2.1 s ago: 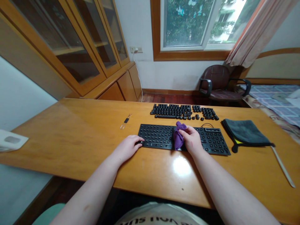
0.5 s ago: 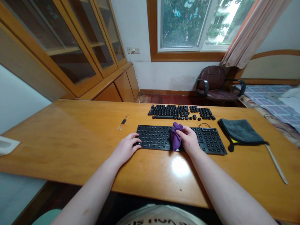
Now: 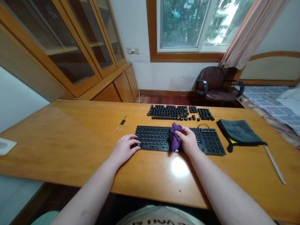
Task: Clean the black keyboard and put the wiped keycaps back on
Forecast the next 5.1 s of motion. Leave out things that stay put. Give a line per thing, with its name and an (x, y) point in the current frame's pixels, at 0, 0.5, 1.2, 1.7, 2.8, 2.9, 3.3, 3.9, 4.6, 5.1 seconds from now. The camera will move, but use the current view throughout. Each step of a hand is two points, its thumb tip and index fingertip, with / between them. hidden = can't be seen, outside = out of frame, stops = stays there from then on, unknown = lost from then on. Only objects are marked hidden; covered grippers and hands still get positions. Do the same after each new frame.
small black keycap: (153, 117) (153, 117) (162, 124) (163, 136) (170, 135) (171, 135) (169, 136) (170, 136) (168, 131) (169, 133)
left hand: (139, 147)/(139, 144) (150, 120)/(151, 116) (161, 126)/(162, 123) (167, 137)/(167, 135) (169, 137)/(168, 132) (169, 137)/(168, 132) (170, 138)/(165, 135) (172, 139)/(166, 135) (169, 134)/(167, 129) (168, 134)/(169, 129)
right hand: (175, 132)/(176, 131) (175, 132)/(176, 131) (178, 129)/(176, 128) (170, 137)/(168, 134) (175, 133)/(171, 130) (173, 136)/(170, 131) (171, 139)/(172, 137) (173, 137)/(170, 137) (180, 129)/(175, 128) (174, 133)/(171, 129)

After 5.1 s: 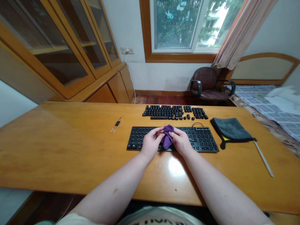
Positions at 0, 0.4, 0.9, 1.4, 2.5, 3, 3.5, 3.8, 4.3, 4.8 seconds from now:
purple cloth: (168, 137) (166, 138) (168, 141) (168, 139) (173, 135) stops
small black keycap: (164, 133) (164, 133) hidden hidden (137, 132) (134, 144) (138, 146) stops
left hand: (163, 134)/(164, 129) (165, 135)/(161, 132) (166, 138)/(162, 136) (167, 136)/(164, 133) (137, 134)/(136, 130) (135, 147)/(137, 142) (138, 148)/(142, 146) (138, 149)/(141, 146) (139, 148)/(143, 140) (141, 147)/(143, 141)
right hand: (169, 132)/(166, 129) (167, 135)/(164, 132) (167, 135)/(166, 136) (169, 133)/(167, 135) (177, 129)/(174, 130) stops

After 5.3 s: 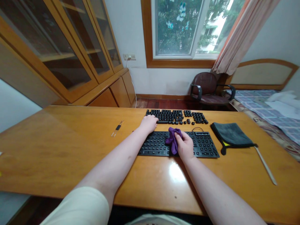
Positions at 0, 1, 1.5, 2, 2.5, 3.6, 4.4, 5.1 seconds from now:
long black spacebar keycap: (161, 122) (165, 123) (173, 134) (166, 131) (174, 135) (171, 135) (170, 133) (172, 136)
left hand: (157, 125)/(158, 122) (159, 130)/(159, 128) (165, 140)/(167, 136) (162, 137)/(161, 135) (166, 141)/(168, 138) (165, 140)/(166, 137) (165, 139)/(164, 135) (171, 142)/(168, 139)
right hand: (176, 134)/(173, 133) (179, 132)/(174, 129) (168, 138)/(166, 133) (172, 133)/(166, 132) (168, 138)/(168, 136) (180, 129)/(176, 127) (179, 129)/(176, 126) (175, 132)/(173, 136)

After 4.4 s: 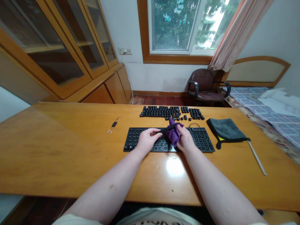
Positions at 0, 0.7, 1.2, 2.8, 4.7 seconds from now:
purple cloth: (173, 133) (172, 135) (172, 132) (167, 136) (173, 136)
long black spacebar keycap: (167, 129) (169, 132) (168, 132) (162, 143) (165, 144)
left hand: (162, 135)/(161, 131) (167, 138)/(165, 135) (166, 137)/(164, 134) (166, 134)/(161, 137) (167, 138)/(162, 139)
right hand: (176, 125)/(173, 122) (172, 128)/(170, 132) (177, 124)/(173, 129) (166, 135)/(166, 134) (174, 130)/(169, 132)

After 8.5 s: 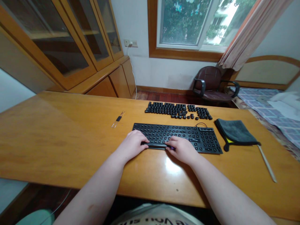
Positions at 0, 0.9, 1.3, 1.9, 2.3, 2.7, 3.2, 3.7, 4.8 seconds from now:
purple cloth: (172, 148) (170, 148) (171, 149) (184, 134) (184, 134) (184, 134) (184, 133) (190, 131) (178, 140)
small black keycap: (172, 116) (172, 116) (172, 116) (172, 116) (172, 116) (174, 116) (171, 116) (170, 132) (172, 137)
left hand: (148, 147)/(149, 143) (149, 145)/(148, 146) (149, 145)/(150, 145) (155, 149)/(156, 143) (165, 125)/(165, 121) (173, 117)/(174, 115) (171, 119)/(171, 117) (170, 133)/(173, 129) (173, 138)/(177, 130)
right hand: (168, 148)/(165, 144) (167, 148)/(166, 150) (167, 148)/(166, 147) (181, 131)/(179, 131) (182, 130)/(180, 131) (182, 131)/(179, 132) (183, 132)/(181, 127) (195, 129)/(194, 126) (176, 136)/(178, 134)

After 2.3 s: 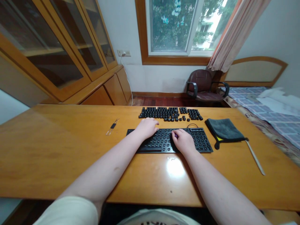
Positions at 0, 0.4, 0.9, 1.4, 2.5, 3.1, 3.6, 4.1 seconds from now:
purple cloth: (176, 136) (176, 136) (176, 135) (179, 133) (170, 142) (168, 145) (168, 145) (169, 139)
small black keycap: (165, 120) (166, 119) (164, 120) (162, 135) (164, 140) hidden hidden (164, 133)
left hand: (158, 129)/(158, 125) (166, 121)/(167, 118) (163, 122)/(164, 120) (162, 136)/(164, 132) (165, 141)/(168, 133) (164, 140)/(169, 133) (165, 140)/(169, 135) (166, 138)/(163, 131)
right hand: (174, 133)/(172, 134) (174, 133)/(172, 134) (175, 134)/(173, 130) (184, 130)/(182, 128) (167, 139)/(170, 136) (169, 138)/(170, 138) (171, 136)/(172, 138) (173, 134)/(173, 134)

